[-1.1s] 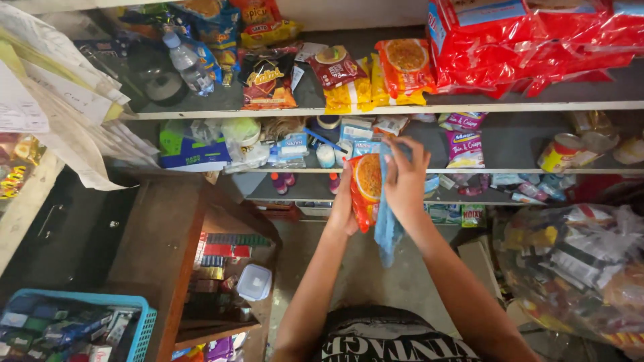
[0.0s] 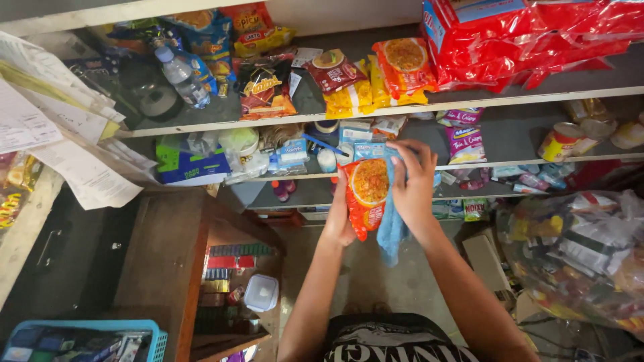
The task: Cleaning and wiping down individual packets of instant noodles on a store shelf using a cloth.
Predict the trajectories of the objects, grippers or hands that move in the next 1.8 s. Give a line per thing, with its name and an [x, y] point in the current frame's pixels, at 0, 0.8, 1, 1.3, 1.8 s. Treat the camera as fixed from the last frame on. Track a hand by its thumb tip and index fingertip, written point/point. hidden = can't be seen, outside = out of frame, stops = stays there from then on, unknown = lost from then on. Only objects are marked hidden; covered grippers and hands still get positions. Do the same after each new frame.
orange instant noodle packet: [366, 196] [356, 179] [348, 182] [368, 171] [367, 171]
blue cloth: [390, 216] [395, 213] [369, 235] [405, 211] [401, 205]
left hand: [338, 172]/[370, 164] [322, 165]/[353, 157] [313, 165]/[346, 155] [330, 167]/[366, 164] [330, 164]/[370, 161]
right hand: [395, 162]/[389, 147] [352, 210]/[338, 189] [369, 212]/[352, 189] [354, 196]/[345, 179] [353, 206]/[342, 184]

